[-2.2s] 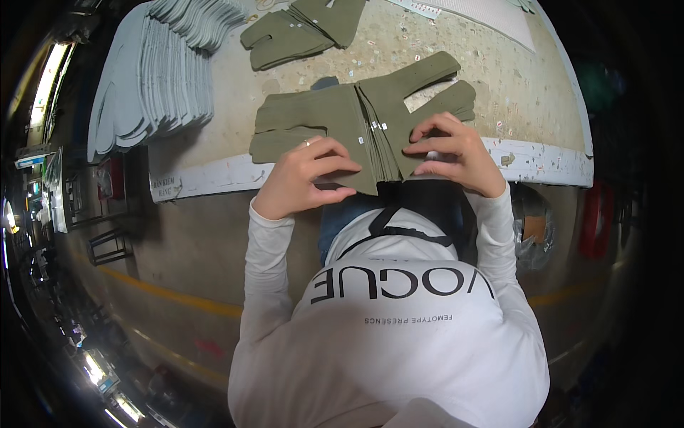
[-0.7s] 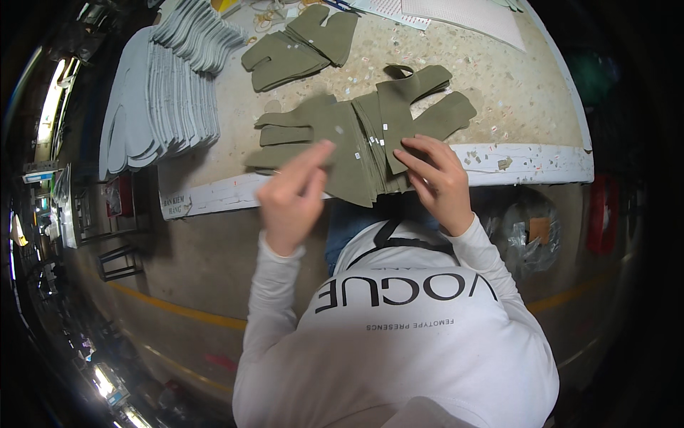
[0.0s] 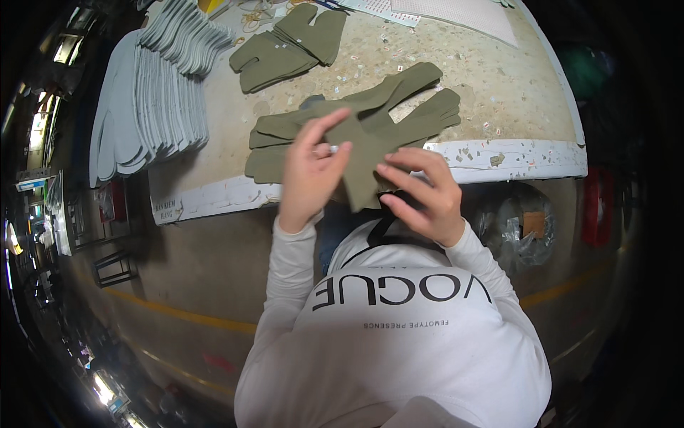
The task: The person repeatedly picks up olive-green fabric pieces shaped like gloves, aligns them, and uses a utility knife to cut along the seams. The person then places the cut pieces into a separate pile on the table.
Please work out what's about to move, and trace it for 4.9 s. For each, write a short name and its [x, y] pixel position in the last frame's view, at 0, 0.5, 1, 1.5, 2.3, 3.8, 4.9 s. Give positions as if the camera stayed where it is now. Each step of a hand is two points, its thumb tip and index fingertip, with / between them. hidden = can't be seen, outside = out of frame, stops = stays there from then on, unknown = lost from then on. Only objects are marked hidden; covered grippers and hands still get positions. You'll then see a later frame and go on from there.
large olive-green fabric piece: [369, 150] [199, 218] [237, 171] [306, 134] [300, 157] [260, 171] [385, 144]
large olive-green fabric piece: [283, 144] [324, 151] [351, 157] [464, 133] [377, 130] [327, 159] [323, 159]
left hand: [345, 147]/[341, 115] [178, 222]/[159, 194] [211, 159]/[200, 123] [316, 158]/[273, 129] [310, 175]/[272, 142] [256, 187]/[216, 129] [349, 206]/[361, 224]
right hand: [392, 190]/[385, 167] [358, 186]/[378, 175] [370, 157]/[354, 120] [472, 118]/[466, 71] [393, 152]/[396, 108] [359, 220]/[341, 199] [390, 214]/[373, 195]

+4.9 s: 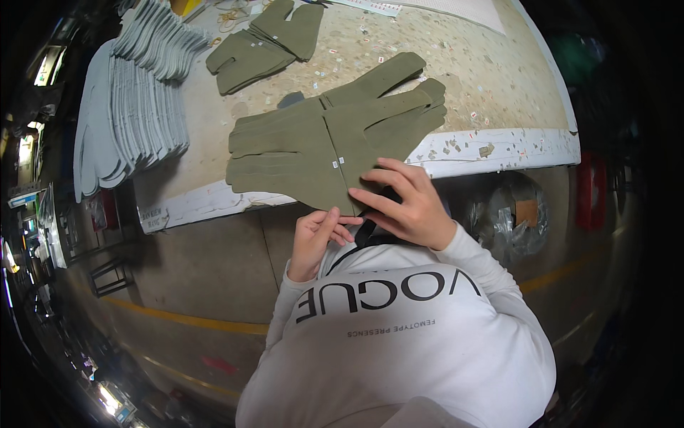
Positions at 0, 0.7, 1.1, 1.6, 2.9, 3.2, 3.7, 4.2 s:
small olive-green fabric piece: [246, 59] [246, 59] [249, 57] [245, 57] [210, 78] [213, 123] [290, 150] [314, 160]
small olive-green fabric piece: [292, 27] [292, 27] [292, 29] [289, 21] [288, 23] [385, 22] [382, 112] [367, 148]
left hand: [334, 205]/[348, 222] [227, 104]/[228, 105] [235, 78]/[217, 80] [225, 63]/[227, 53] [193, 72]/[191, 62] [192, 120]/[196, 97] [300, 186]/[258, 143] [332, 208]/[309, 175]
right hand: [377, 211]/[357, 193] [360, 52]/[358, 41] [315, 17]/[318, 5] outside [299, 16]/outside outside [411, 137]/[406, 95] [384, 194]/[385, 153]

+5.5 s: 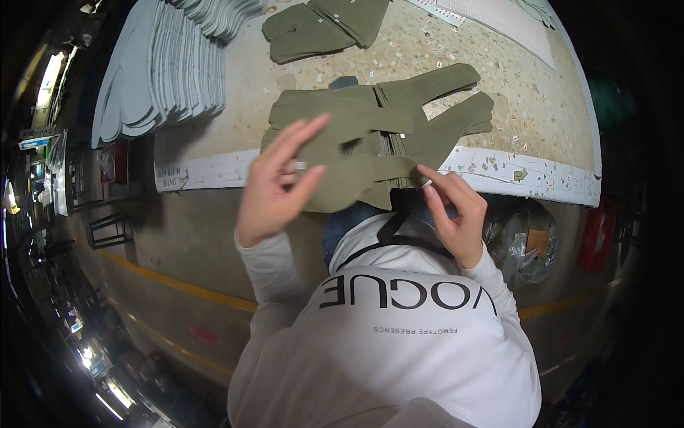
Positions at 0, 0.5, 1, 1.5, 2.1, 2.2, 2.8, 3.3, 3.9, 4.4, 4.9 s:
large olive-green fabric piece: [379, 160] [338, 122] hidden hidden [370, 154] hidden hidden hidden [394, 158] hidden hidden
large olive-green fabric piece: [349, 143] [349, 143] [349, 143] [306, 150] hidden hidden hidden hidden hidden hidden hidden
small olive-green fabric piece: [347, 102] [347, 102] [347, 102] [358, 143] [498, 147] [453, 142] [377, 142] [417, 136] [423, 131] [410, 124] [355, 126]
small olive-green fabric piece: [326, 155] [284, 156] [222, 181] [211, 196] [314, 154] [304, 166] [298, 168] [343, 154] [331, 150] [333, 154] [343, 131]
left hand: [315, 175]/[318, 123] [271, 174]/[267, 132] [212, 201]/[193, 160] [200, 212]/[182, 169] [301, 172]/[295, 125] [289, 184]/[280, 140] [279, 187]/[270, 144] [304, 181]/[310, 99] [309, 171]/[302, 124] [298, 175]/[280, 127] [309, 171]/[294, 124]
right hand: [427, 193]/[423, 170] [393, 200]/[394, 155] [381, 212]/[380, 160] [376, 165]/[366, 120] [520, 162]/[509, 90] [484, 170]/[466, 80] [412, 159]/[390, 122] [445, 147]/[438, 115] [442, 143]/[427, 108] [428, 139]/[406, 93] [330, 171]/[319, 133]

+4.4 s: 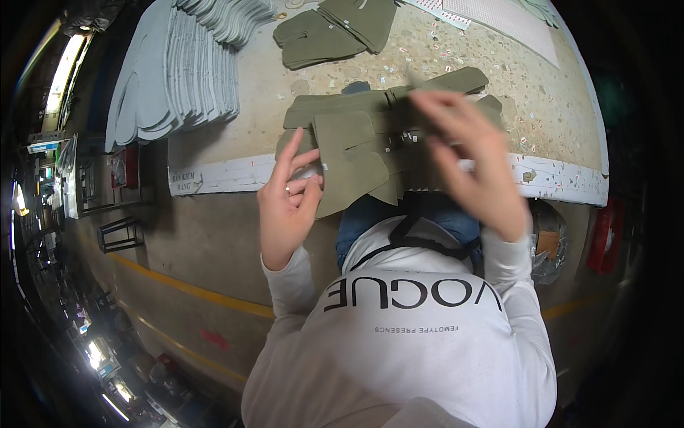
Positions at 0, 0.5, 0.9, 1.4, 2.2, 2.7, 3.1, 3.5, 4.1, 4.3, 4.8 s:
small olive-green fabric piece: [422, 128] [369, 131] [384, 133] [546, 108] [568, 128] stops
small olive-green fabric piece: [347, 158] [357, 136] [383, 133] [546, 108] [568, 128] stops
left hand: [313, 179]/[295, 132] [324, 175]/[308, 129] [312, 165]/[300, 127] [309, 155]/[307, 125] [331, 159]/[331, 137] [375, 200]/[380, 183] [371, 177]/[375, 169] [385, 195]/[391, 189] [395, 207]/[402, 185] stops
right hand: [440, 142]/[417, 98] [345, 174]/[333, 138] [362, 161]/[342, 134] [559, 107]/[552, 83] [514, 141]/[511, 115] [443, 191]/[427, 165] [460, 168]/[453, 151] [420, 199]/[412, 179] [463, 159]/[463, 145] [481, 150]/[485, 135] [468, 147]/[474, 139]

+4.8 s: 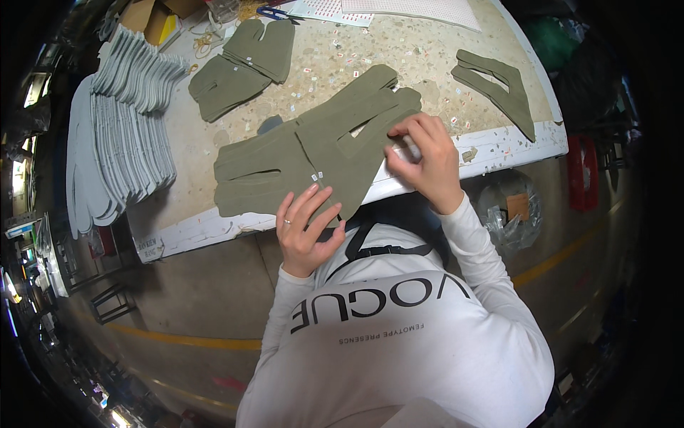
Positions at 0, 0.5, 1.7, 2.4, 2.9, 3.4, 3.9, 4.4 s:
large olive-green fabric piece: [342, 144] [343, 147] [343, 147] [343, 147] [343, 147] [343, 147] [343, 147] [369, 104]
small olive-green fabric piece: [226, 86] [226, 86] [223, 84] [287, 169] [286, 173] [283, 175] stops
small olive-green fabric piece: [263, 49] [263, 49] [297, 33] [344, 148] [385, 154] [340, 150] [348, 159] [345, 155]
left hand: [337, 223]/[337, 208] [229, 163]/[223, 148] [202, 91]/[202, 78] [293, 199]/[281, 174] [298, 210]/[279, 184] [296, 211]/[282, 190] [275, 214]/[278, 202] [292, 201]/[292, 182]
right hand: [396, 146]/[399, 137] [389, 51]/[376, 42] [291, 7]/outside [367, 170]/[354, 134] [395, 142]/[380, 111] [361, 182]/[353, 139] [365, 198]/[364, 159] [364, 199]/[359, 185]

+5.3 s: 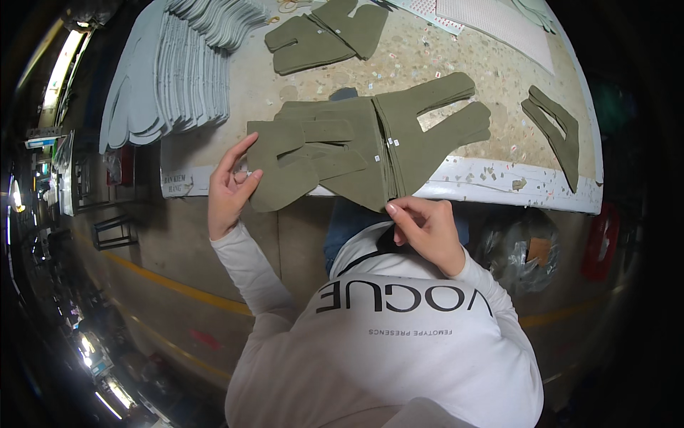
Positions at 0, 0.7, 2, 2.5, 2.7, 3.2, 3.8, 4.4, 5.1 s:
large olive-green fabric piece: [333, 155] [332, 152] [462, 157] [416, 154] [408, 134] hidden hidden hidden hidden
large olive-green fabric piece: [363, 171] [358, 170] hidden [436, 158] [444, 164] hidden hidden hidden hidden
small olive-green fabric piece: [358, 134] [354, 138] [475, 128] [464, 143] [503, 146] [465, 162] [418, 152] [535, 152] [401, 176]
small olive-green fabric piece: [280, 163] [280, 160] [396, 134] [356, 150] [355, 154] [351, 159] [353, 163] [355, 165] [375, 163]
left hand: [259, 175]/[251, 136] [262, 172]/[254, 139] [352, 150]/[353, 77] [331, 166]/[330, 122] [326, 173]/[329, 130] [316, 178]/[317, 145] [323, 174]/[323, 142] [328, 178]/[329, 143] [377, 177]/[358, 123]
right hand: [390, 210]/[388, 214] [366, 125]/[368, 104] [469, 161]/[469, 137] [461, 153]/[456, 120] [502, 153]/[495, 115] [503, 171]/[486, 106] [446, 160]/[439, 128] [549, 157]/[546, 115] [390, 169]/[384, 136]

